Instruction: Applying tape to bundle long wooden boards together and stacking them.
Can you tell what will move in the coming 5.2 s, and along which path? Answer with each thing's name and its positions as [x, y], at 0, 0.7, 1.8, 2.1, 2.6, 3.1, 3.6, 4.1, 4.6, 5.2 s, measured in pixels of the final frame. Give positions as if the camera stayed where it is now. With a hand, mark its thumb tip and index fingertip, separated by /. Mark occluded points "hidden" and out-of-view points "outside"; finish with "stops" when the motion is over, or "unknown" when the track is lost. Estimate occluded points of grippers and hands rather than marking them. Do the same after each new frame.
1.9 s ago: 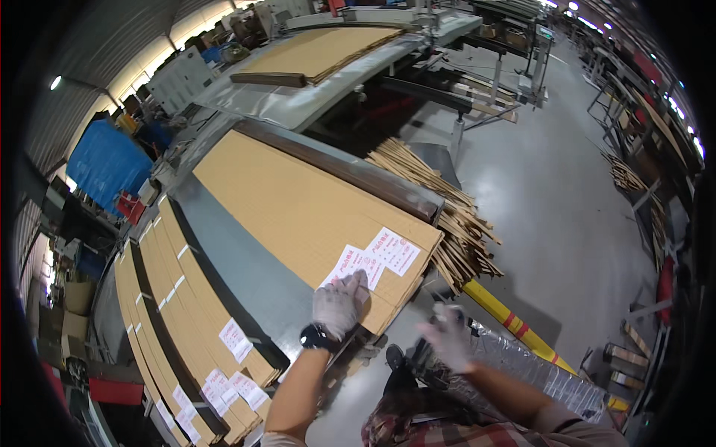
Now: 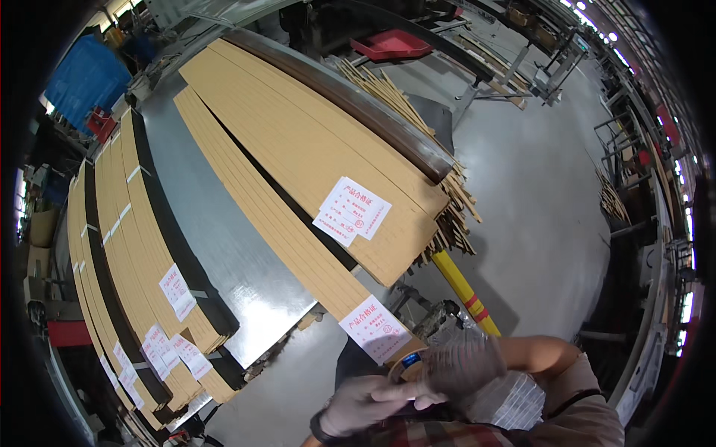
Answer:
bundle of long wooden boards: [274, 229] [255, 207] [368, 315] [372, 313] [364, 314] [386, 320] [463, 387] [475, 389] [449, 364] [494, 400]
roll of white tape: [409, 369] [392, 351] [417, 331] [421, 289] [370, 356] [430, 283] [409, 302] [435, 286] [377, 352] [459, 282]
white paper label with red print: [375, 330] [370, 314] [511, 418] [509, 419] [508, 417] [506, 415] hidden hidden hidden hidden
left hand: [394, 392]/[384, 396] [368, 347]/[378, 340] [400, 380]/[377, 361] [372, 336]/[375, 330] [332, 347]/[371, 356] [374, 311]/[344, 290] [372, 321]/[372, 314] [374, 359]/[369, 374] [369, 347]/[377, 335] [390, 322]/[402, 302]
right hand: [424, 394]/[397, 387] [384, 358]/[397, 326] [412, 375]/[399, 345] [410, 309]/[412, 302] [382, 356]/[392, 325] [416, 294]/[426, 294] [388, 328]/[390, 297] [427, 316]/[410, 308] [389, 347]/[396, 330] [449, 292]/[453, 289]

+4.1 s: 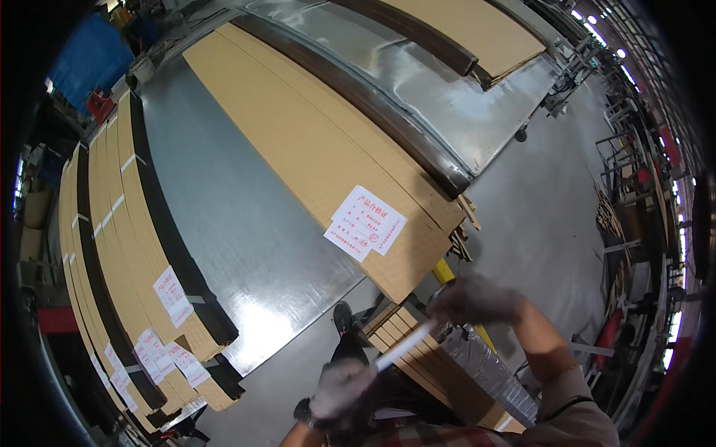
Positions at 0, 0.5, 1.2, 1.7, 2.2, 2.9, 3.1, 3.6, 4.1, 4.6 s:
bundle of long wooden boards: [487, 411] [462, 384] [498, 417] [474, 426] [415, 437] outside [166, 349] [78, 286] [90, 263] [90, 263]
bundle of long wooden boards: [285, 151] [285, 151] [285, 151] [285, 151] [285, 151] [285, 151] [285, 151] [285, 151] [299, 133] [304, 145]
roll of white tape: [447, 302] [382, 362] [466, 295] hidden hidden hidden hidden hidden [382, 295] [447, 282]
white paper label with red print: hidden hidden hidden hidden hidden hidden outside [136, 364] stops
white paper label with red print: [356, 225] [356, 225] [356, 225] [356, 225] [356, 225] [356, 225] [356, 225] [356, 225] [377, 200] [346, 231]
left hand: [380, 370]/[373, 384] [374, 356]/[381, 343] [399, 335]/[412, 315] [325, 378]/[348, 353] [405, 430]/[374, 418] [357, 446]/[374, 416] [347, 422]/[324, 393] [148, 313]/[131, 293] [408, 230]/[402, 193] [379, 268]/[351, 231]
right hand: [438, 331]/[421, 322] [395, 359]/[405, 343] [455, 304]/[459, 301] [526, 424]/[525, 414] [392, 437]/[396, 422] unknown

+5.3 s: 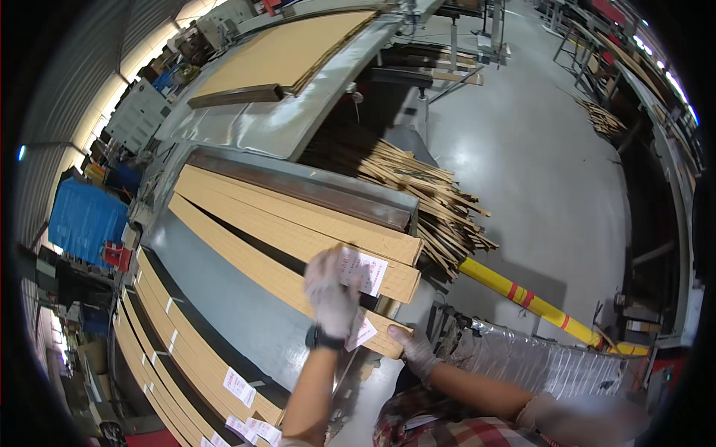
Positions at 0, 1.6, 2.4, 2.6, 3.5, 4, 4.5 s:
bundle of long wooden boards: [274, 277] [278, 305] [362, 339] [368, 359] [364, 353] [392, 354] [484, 407]
roll of white tape: hidden [409, 388] [423, 317] [441, 329] [418, 375] [440, 324] [443, 322]
white paper label with red print: [360, 332] [388, 353] [539, 403] [529, 411] [522, 417] [538, 417] hidden
left hand: [351, 285]/[326, 267] [378, 384]/[397, 377] [404, 356]/[401, 353] [408, 383]/[392, 380] [395, 371]/[408, 374] [399, 356]/[376, 348] [409, 369]/[378, 358]
right hand: [389, 328]/[389, 324] [413, 382]/[416, 352] [414, 347]/[421, 329] [438, 378]/[430, 360] [413, 378]/[416, 358] [429, 324]/[440, 321] [437, 362]/[429, 338]

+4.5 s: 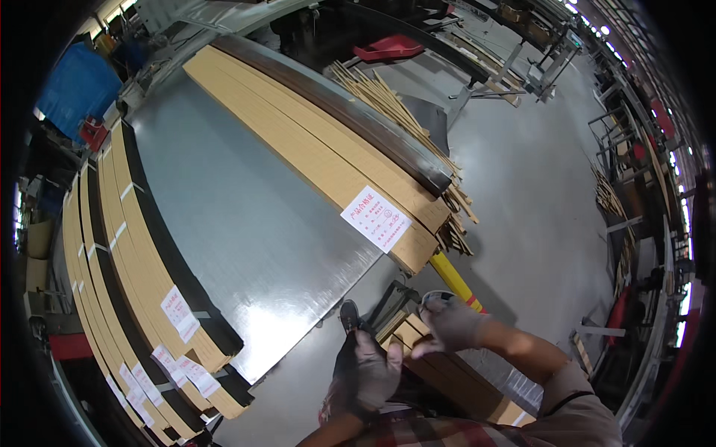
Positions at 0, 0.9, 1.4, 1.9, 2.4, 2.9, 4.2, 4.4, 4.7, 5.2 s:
bundle of long wooden boards: [492, 405] [457, 385] [505, 408] [496, 414] [477, 436] outside [125, 271] [117, 284] stops
bundle of long wooden boards: [293, 145] [293, 145] [293, 145] [293, 145] [293, 145] [293, 145] [293, 145] [293, 145] [294, 140] [306, 212]
roll of white tape: [439, 306] [373, 384] [445, 307] hidden hidden hidden [299, 422] [320, 410] [378, 371] [457, 299]
white paper label with red print: hidden hidden hidden outside [549, 434] hidden [184, 368] [182, 370] [177, 375] [167, 384]
white paper label with red print: [376, 219] [376, 219] [376, 219] [376, 219] [376, 219] [376, 219] [376, 219] [376, 219] [377, 216] [395, 329]
left hand: [396, 346]/[363, 323] [346, 373]/[368, 388] [420, 321]/[415, 310] [392, 338]/[397, 332] [363, 399]/[350, 382] outside/[372, 428] [143, 294]/[127, 284] [173, 299]/[157, 278] [379, 226]/[355, 204] [399, 336]/[385, 323]
right hand: [421, 346]/[416, 317] [398, 359]/[411, 338] [436, 309]/[435, 310] [556, 435]/[558, 430] [559, 446]/[566, 435] outside [306, 433]/[297, 422] [373, 367]/[369, 361] [417, 234]/[412, 228] [444, 350]/[440, 333]

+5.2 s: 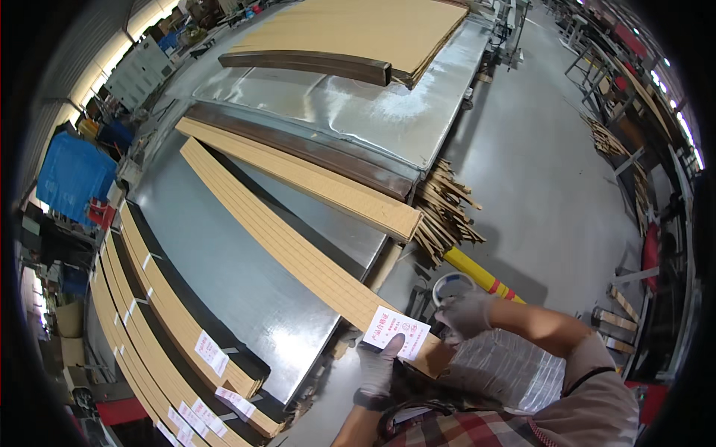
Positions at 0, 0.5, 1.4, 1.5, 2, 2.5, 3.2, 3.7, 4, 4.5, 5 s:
bundle of long wooden boards: [285, 251] [295, 254] [306, 249] [303, 248] [378, 311] [384, 324] [364, 321] [410, 338] [483, 377] [481, 387] [466, 369]
roll of white tape: [453, 292] [425, 303] [443, 293] [444, 296] [412, 281] [437, 286] [396, 359] [416, 293] [406, 304] [442, 299] [404, 366]
white paper label with red print: [396, 333] [403, 334] [410, 320] [407, 319] [524, 397] [528, 395] [516, 396] hidden hidden hidden hidden
left hand: [400, 339]/[388, 330] [392, 354]/[392, 347] [403, 326]/[381, 325] [401, 322]/[367, 310] [414, 340]/[398, 329] [383, 358]/[383, 364] [382, 335]/[384, 344] [406, 340]/[384, 327] [386, 336]/[371, 329] [402, 378]/[391, 389] [382, 352]/[397, 341]
right hand: [451, 343]/[445, 327] [427, 319]/[426, 316] [434, 322]/[434, 317] [438, 308]/[437, 305] [397, 311]/[406, 286] [426, 301]/[415, 300] [385, 368]/[375, 343] [403, 293]/[412, 295] [389, 340]/[402, 306] [447, 326]/[433, 321] [418, 353]/[422, 343]

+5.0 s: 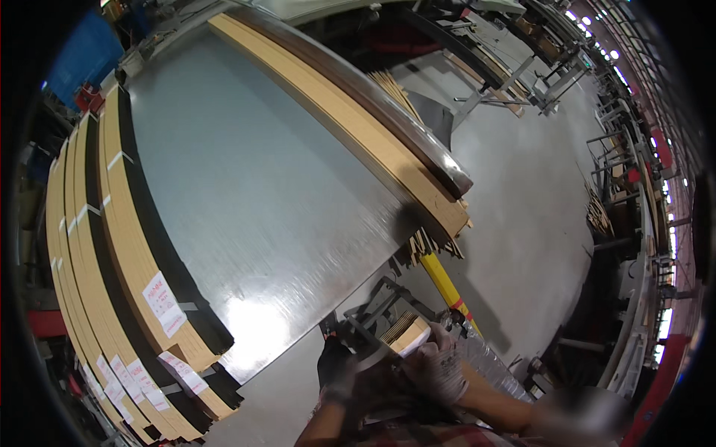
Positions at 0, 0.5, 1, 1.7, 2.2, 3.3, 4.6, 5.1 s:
bundle of long wooden boards: [470, 391] [502, 413] [480, 401] [459, 441] outside [173, 385] [63, 181] [88, 257]
bundle of long wooden boards: [64, 313] [64, 313] [64, 313] [64, 313] [64, 313] [64, 313] [73, 302] [71, 320]
roll of white tape: [386, 369] [449, 313] [421, 149] stops
white paper label with red print: hidden hidden hidden hidden hidden outside [162, 339] [179, 310]
left hand: [357, 345]/[374, 336] [401, 333]/[395, 322] [422, 343]/[423, 320] [321, 409]/[339, 399] outside/[371, 440] [302, 440]/[279, 411] [117, 387]/[125, 376] [130, 407]/[134, 391]
right hand: [410, 360]/[420, 352] [435, 326]/[438, 323] [415, 169]/[408, 148] [524, 443]/[532, 443] outside outside [122, 297]/[119, 228] [194, 340]/[199, 321]

